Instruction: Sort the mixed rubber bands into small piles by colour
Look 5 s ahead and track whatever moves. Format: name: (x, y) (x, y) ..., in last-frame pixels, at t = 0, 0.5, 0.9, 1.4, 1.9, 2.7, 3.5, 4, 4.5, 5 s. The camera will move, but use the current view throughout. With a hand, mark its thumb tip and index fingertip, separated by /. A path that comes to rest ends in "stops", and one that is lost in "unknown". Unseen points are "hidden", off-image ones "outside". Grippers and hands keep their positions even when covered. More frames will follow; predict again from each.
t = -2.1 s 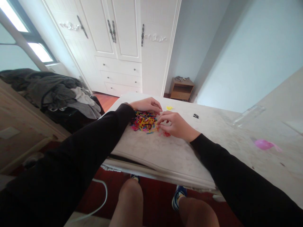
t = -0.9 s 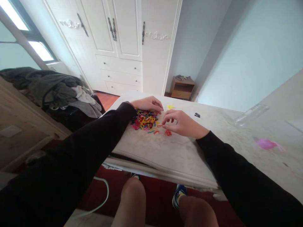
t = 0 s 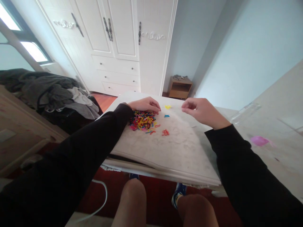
pink rubber band: (182, 110) (195, 124) (194, 126) hidden hidden hidden hidden hidden hidden hidden
orange-red rubber band: (153, 132) (153, 132) (153, 132) (153, 132) (153, 132) (153, 130) (152, 129) (165, 130) hidden hidden
right hand: (182, 110)/(183, 112) (196, 126)/(198, 125) (196, 127)/(194, 126) (189, 122)/(187, 121) (158, 130)/(157, 131) (156, 139)/(153, 136) (155, 143)/(149, 134) (164, 127)/(166, 134) (162, 127)/(162, 129) (157, 130)/(154, 129)

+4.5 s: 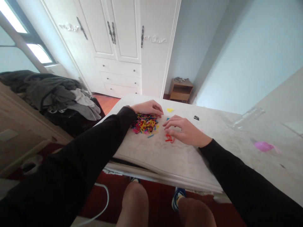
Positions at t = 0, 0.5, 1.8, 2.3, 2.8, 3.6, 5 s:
yellow rubber band: (157, 128) (156, 128) (167, 117) (167, 116) (170, 109) (164, 108) hidden
left hand: (163, 116)/(162, 116) (163, 116)/(162, 116) (165, 117)/(167, 116) (167, 117)/(167, 116) (165, 108)/(165, 108) (163, 107)/(164, 109) (142, 109)/(143, 106)
right hand: (165, 130)/(164, 133) (159, 134)/(157, 133) (169, 121)/(165, 121) (171, 120)/(166, 119) (177, 116)/(174, 114) (173, 121)/(171, 119) (175, 116)/(177, 107)

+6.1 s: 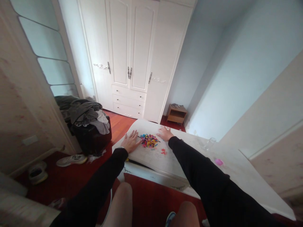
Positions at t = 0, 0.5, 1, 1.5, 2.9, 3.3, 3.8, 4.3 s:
right hand: (156, 134)/(157, 133) (160, 134)/(160, 131) (159, 133)/(159, 131) (166, 136)/(165, 131) (165, 139)/(165, 134) (159, 145)/(157, 144) (157, 148)/(156, 148) (154, 151)/(153, 150)

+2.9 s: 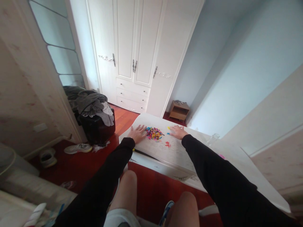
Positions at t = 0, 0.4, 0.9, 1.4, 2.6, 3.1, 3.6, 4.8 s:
blue rubber band: hidden hidden hidden hidden (158, 136) (169, 131) (167, 133) hidden
right hand: (169, 133)/(169, 128) (163, 138)/(162, 137) (161, 140)/(161, 140) (159, 143)/(158, 142) (160, 138)/(159, 137) (170, 132)/(169, 132) (169, 134)/(168, 134) (164, 140)/(161, 137)

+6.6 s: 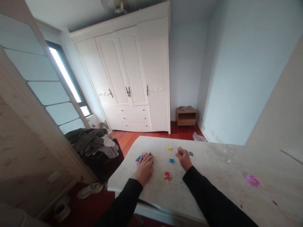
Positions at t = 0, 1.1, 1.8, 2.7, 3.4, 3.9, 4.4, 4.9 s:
left hand: (151, 165)/(155, 158) (152, 165)/(156, 153) (151, 162)/(151, 150) (146, 161)/(145, 165) (147, 160)/(147, 159) stops
right hand: (175, 153)/(181, 157) (202, 142)/(197, 155) (202, 166)/(212, 186) (199, 180)/(212, 201) (199, 181)/(212, 202) (200, 182)/(213, 204) (199, 181)/(213, 202) (199, 180)/(213, 201)

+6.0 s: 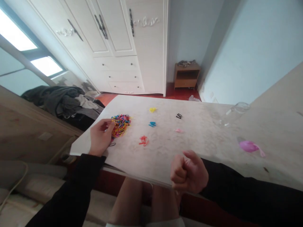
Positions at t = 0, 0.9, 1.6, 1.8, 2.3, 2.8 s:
yellow rubber band: (114, 122) (116, 124) (121, 139) (118, 130) (149, 108) (152, 106)
left hand: (116, 121)/(116, 121) (117, 125)/(117, 125) (120, 141)/(123, 140) (117, 132)/(120, 134) (148, 108)/(148, 108) (150, 105)/(152, 106)
right hand: (184, 146)/(190, 168) (182, 157)/(189, 168) (159, 151)/(170, 159) (160, 148)/(171, 156) stops

